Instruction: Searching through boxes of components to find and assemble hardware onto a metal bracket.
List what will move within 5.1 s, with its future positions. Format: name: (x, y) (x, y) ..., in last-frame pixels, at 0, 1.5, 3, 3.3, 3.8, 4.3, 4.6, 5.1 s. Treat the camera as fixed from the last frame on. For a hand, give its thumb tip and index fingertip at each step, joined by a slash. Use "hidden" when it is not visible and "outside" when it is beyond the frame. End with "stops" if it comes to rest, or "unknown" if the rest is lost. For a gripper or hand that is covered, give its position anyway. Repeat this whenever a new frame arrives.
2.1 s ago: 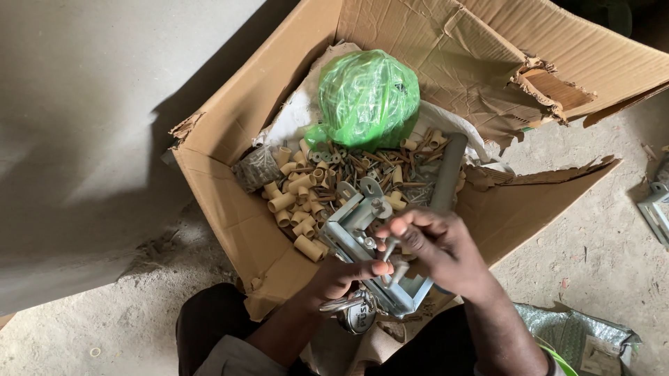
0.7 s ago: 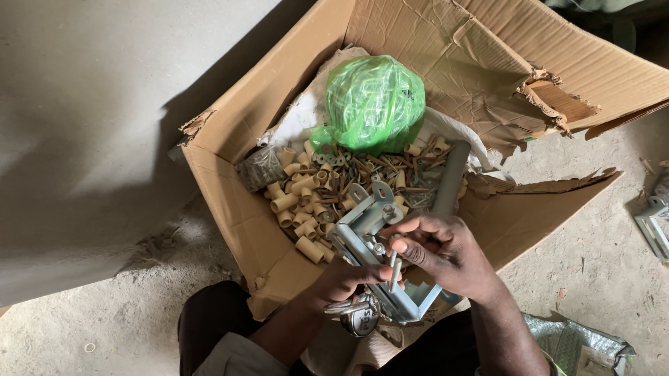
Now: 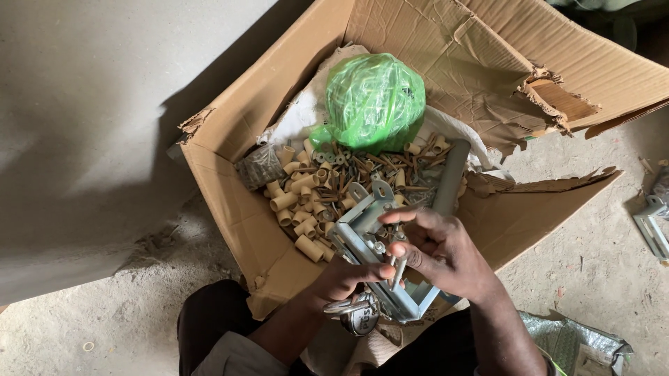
metal bracket assembly with bolts and padlock: (376, 266) (376, 266) (375, 264) (375, 262) (373, 266) (362, 263) (365, 261) (370, 256)
left hand: (386, 270)/(396, 251) (384, 267)/(396, 263) (377, 267)/(389, 263) (373, 269)/(387, 266) (377, 271)/(387, 259) (369, 264)/(371, 253) (376, 261)/(378, 250) (381, 259)/(385, 253)
right hand: (398, 252)/(395, 226) (403, 246)/(393, 233) (394, 243)/(385, 227) (395, 237)/(389, 227) (432, 184)/(431, 180) (415, 179)/(417, 176) (411, 175)/(414, 169) (414, 175)/(421, 172)

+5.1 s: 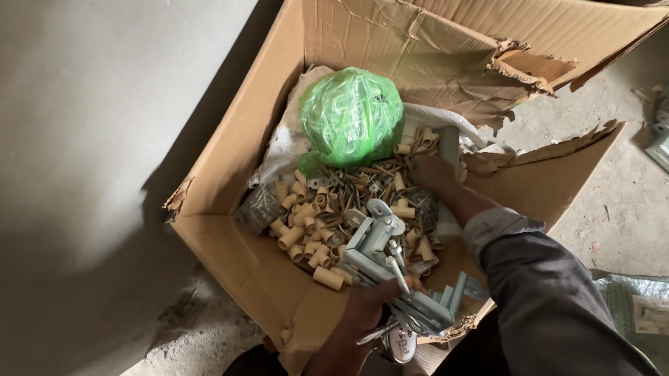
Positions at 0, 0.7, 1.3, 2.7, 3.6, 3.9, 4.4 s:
left hand: (405, 281)/(408, 271) (401, 283)/(402, 269) (401, 285)/(401, 272) (394, 284)/(390, 266) (397, 285)/(396, 269) stops
right hand: (413, 174)/(420, 168) (412, 170)/(411, 168) (414, 176)/(418, 176) (382, 182)/(392, 184) (374, 191)/(379, 184) (374, 190)/(380, 185) (376, 195)/(382, 194)

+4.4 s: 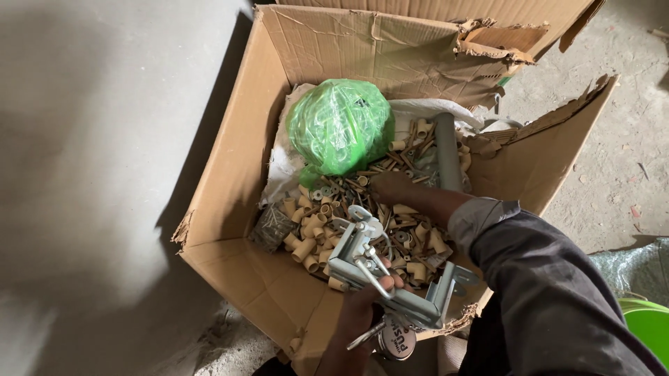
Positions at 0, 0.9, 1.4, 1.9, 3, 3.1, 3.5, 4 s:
metal bracket assembly with bolts and padlock: (376, 281) (380, 275) (367, 282) (376, 263) (374, 267) (373, 267) (367, 271) (376, 264)
flat metal washer: hidden (382, 313) (365, 307) (359, 294) (360, 298) (360, 305) (364, 301) (364, 295)
left hand: (387, 281)/(387, 264) (398, 312)/(397, 272) (384, 325)/(396, 277) (383, 265)/(401, 267) (381, 267)/(402, 269) (381, 267)/(404, 269) (380, 291)/(394, 284) (381, 270)/(398, 270)
right hand: (376, 195)/(382, 193) (396, 331)/(386, 306) (378, 308)/(367, 292) (373, 301)/(363, 280) (375, 300)/(370, 281) (375, 303)/(367, 284) (381, 303)/(368, 286) (375, 305)/(362, 286)

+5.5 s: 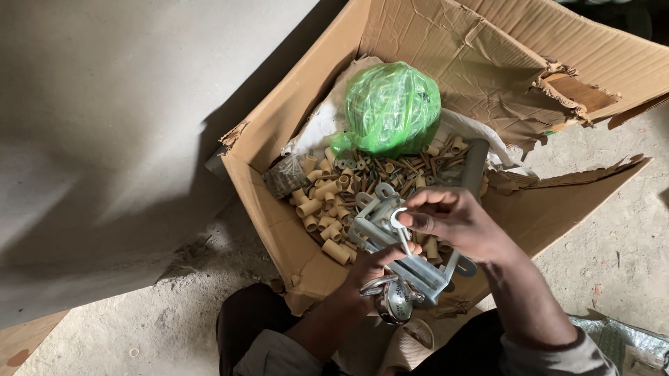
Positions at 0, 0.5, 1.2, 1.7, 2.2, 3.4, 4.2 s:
flat metal washer: (399, 217) (398, 211) (404, 197) (386, 217) (384, 216) (399, 228) (425, 239)
left hand: (405, 248)/(413, 246) (405, 250)/(414, 247) (399, 247)/(411, 249) (397, 249)/(401, 242) (396, 250)/(401, 243) (401, 251)/(405, 246) (409, 256)/(415, 245)
right hand: (410, 221)/(402, 217) (406, 214)/(402, 207) (417, 196)/(409, 195) (399, 210)/(389, 209) (393, 212)/(390, 220) (406, 215)/(406, 228) (439, 229)/(438, 242)

